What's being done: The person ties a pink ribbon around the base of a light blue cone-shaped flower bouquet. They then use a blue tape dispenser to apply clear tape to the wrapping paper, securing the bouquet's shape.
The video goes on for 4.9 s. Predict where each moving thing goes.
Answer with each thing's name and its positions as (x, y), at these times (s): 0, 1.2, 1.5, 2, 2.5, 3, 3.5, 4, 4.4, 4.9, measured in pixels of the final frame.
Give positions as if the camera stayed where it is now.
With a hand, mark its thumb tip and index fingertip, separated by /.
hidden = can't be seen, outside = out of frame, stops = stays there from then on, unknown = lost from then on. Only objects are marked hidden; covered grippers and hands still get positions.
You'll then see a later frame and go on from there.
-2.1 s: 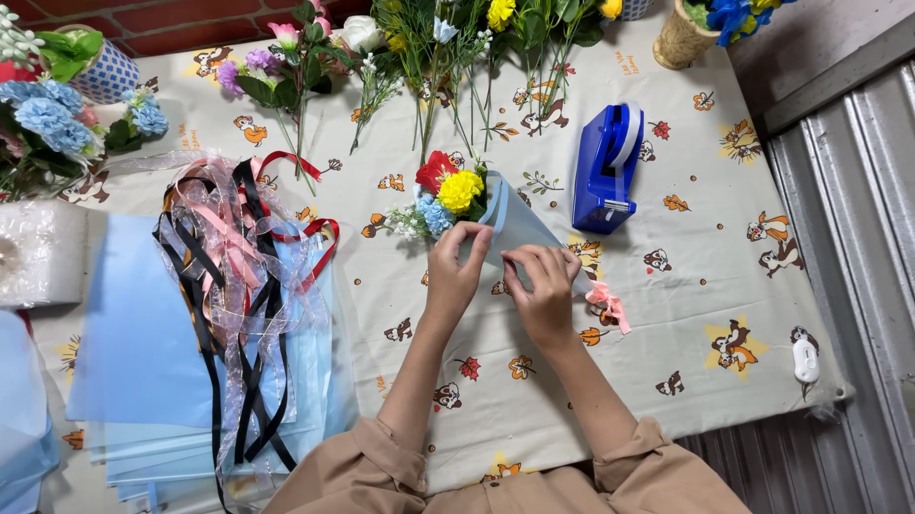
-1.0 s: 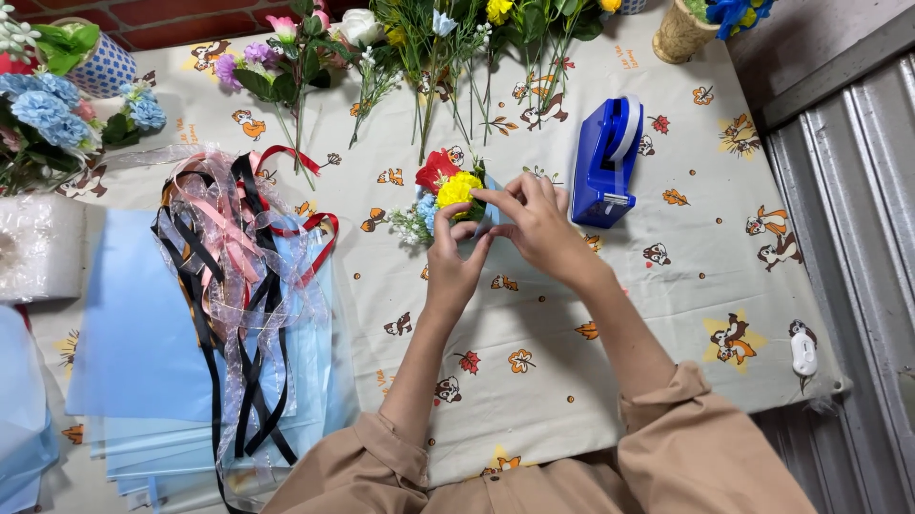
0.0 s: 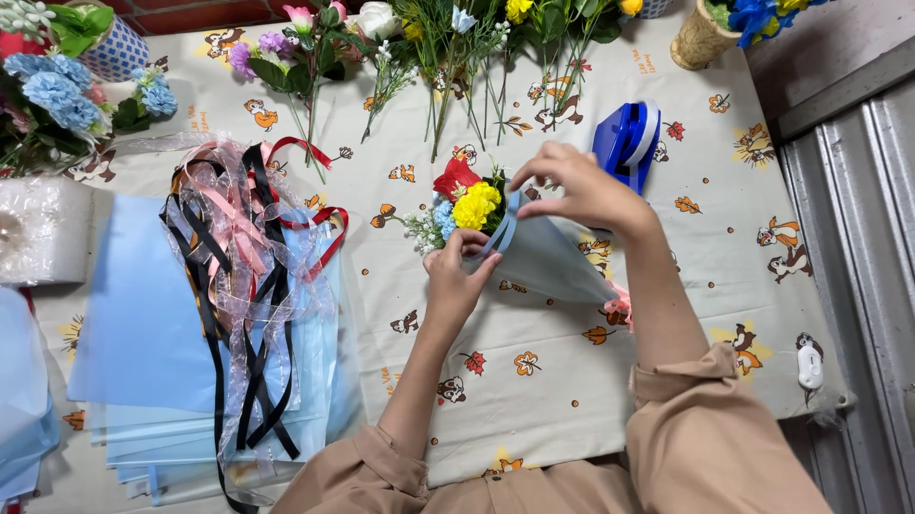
left hand: (501, 255)/(485, 242) (501, 256)/(486, 243) (501, 255)/(487, 242) (500, 256)/(486, 244) (501, 258)/(486, 245) (505, 259)/(479, 237) (507, 272)/(497, 273) (501, 269)/(490, 275) stops
right hand: (514, 220)/(515, 190) (636, 187)/(640, 195) (640, 189)/(638, 201) (623, 216)/(628, 226) (573, 248)/(597, 200) (510, 258)/(470, 204) (508, 256)/(473, 204) (510, 250)/(478, 204) (512, 240)/(492, 180) (505, 257)/(502, 181)

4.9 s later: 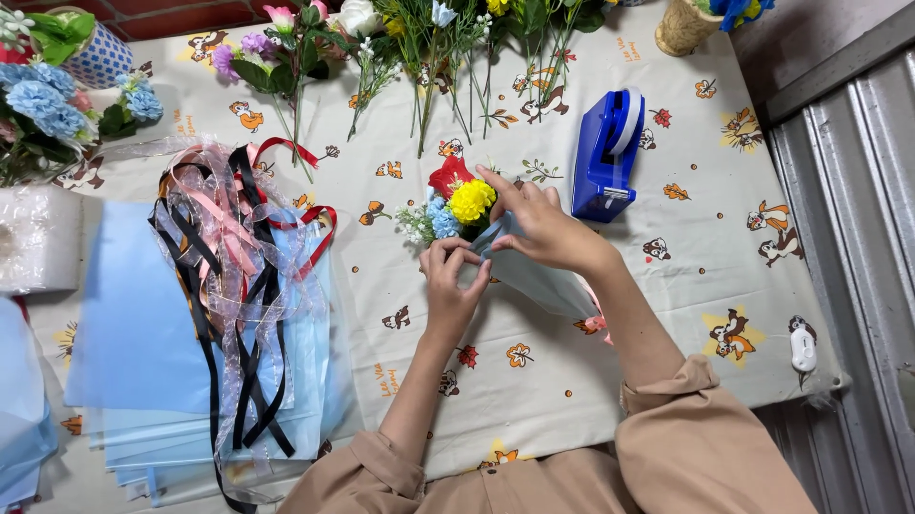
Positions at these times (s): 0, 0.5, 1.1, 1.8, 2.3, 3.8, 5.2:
flower bouquet in light blue cone wrap: (515, 246) (512, 247) (518, 249) (536, 236) (533, 239) (529, 242) (522, 245)
left hand: (489, 260)/(476, 266) (492, 262)/(480, 270) (499, 261)/(492, 255) (522, 261)/(508, 239) (520, 263)/(506, 254) (514, 269)/(500, 258) (437, 278)/(444, 275)
right hand: (490, 247)/(483, 170) (504, 258)/(477, 178) (512, 260)/(478, 184) (577, 258)/(601, 213) (534, 278)/(539, 280) (534, 279)/(562, 267) (621, 314)/(620, 295)

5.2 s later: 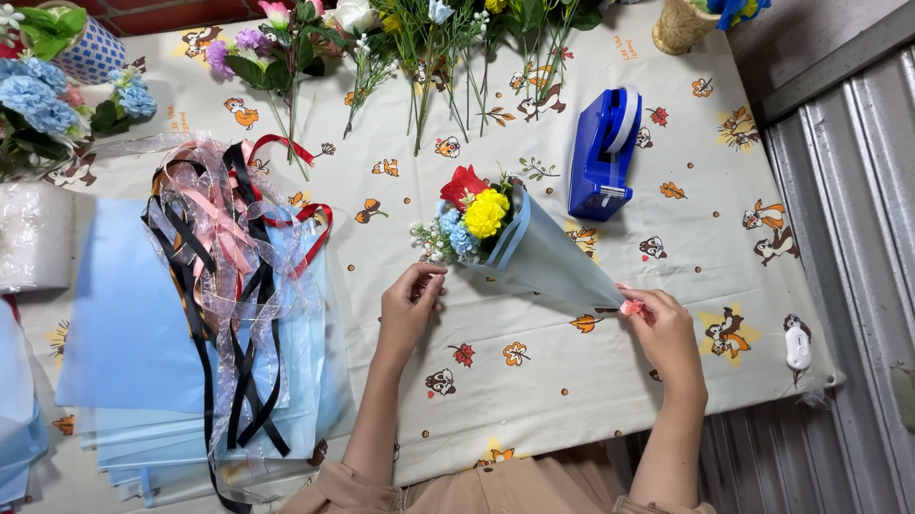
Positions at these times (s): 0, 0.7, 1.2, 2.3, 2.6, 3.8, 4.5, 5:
flower bouquet in light blue cone wrap: (523, 244) (527, 244) (526, 252) (511, 237) (499, 227) (497, 224) stops
left hand: (438, 277)/(445, 274) (497, 273)/(497, 264) (428, 232)/(434, 235) (420, 206)/(413, 206) (411, 195)/(408, 186) (446, 265)/(434, 251) (444, 263)/(444, 254) (444, 257)/(439, 253)
right hand: (622, 314)/(620, 295) (631, 307)/(624, 289) (632, 308)/(625, 290) (620, 293)/(614, 278) (605, 283)/(606, 263) (634, 293)/(638, 279) (625, 275)/(629, 270) (626, 266)/(633, 262)

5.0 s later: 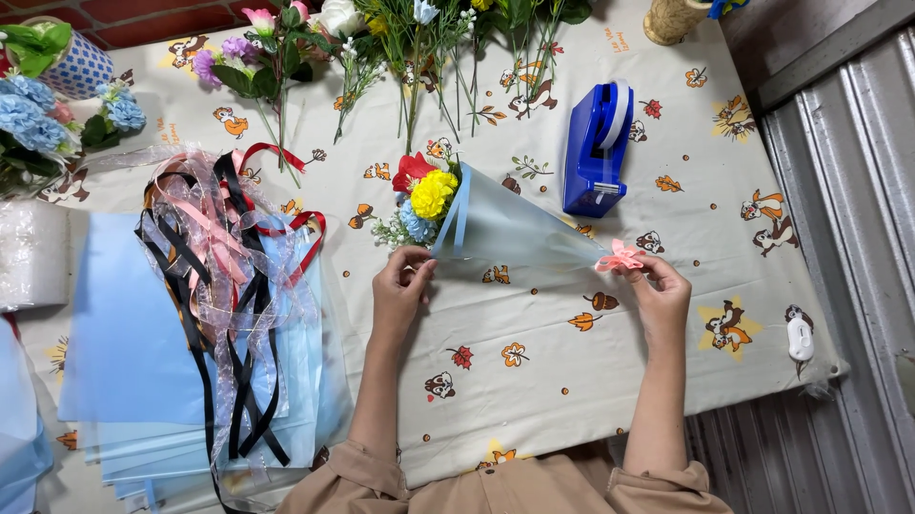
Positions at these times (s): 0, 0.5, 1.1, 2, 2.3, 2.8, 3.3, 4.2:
flower bouquet in light blue cone wrap: (485, 218) (484, 223) (486, 225) (478, 249) (478, 244) (508, 214) (720, 159) (706, 125)
left hand: (434, 261)/(429, 258) (433, 256)/(432, 263) (440, 267)/(437, 261) (419, 282)/(419, 270) (419, 253)/(407, 250) (454, 256)/(432, 217) (568, 245)/(568, 216) (522, 254)/(530, 248)
right hand: (618, 264)/(625, 258) (619, 262)/(624, 260) (609, 279)/(638, 259) (569, 326)/(572, 295) (561, 331)/(569, 305) (589, 302)/(597, 286) (670, 254)/(690, 252) (691, 230)/(723, 221)

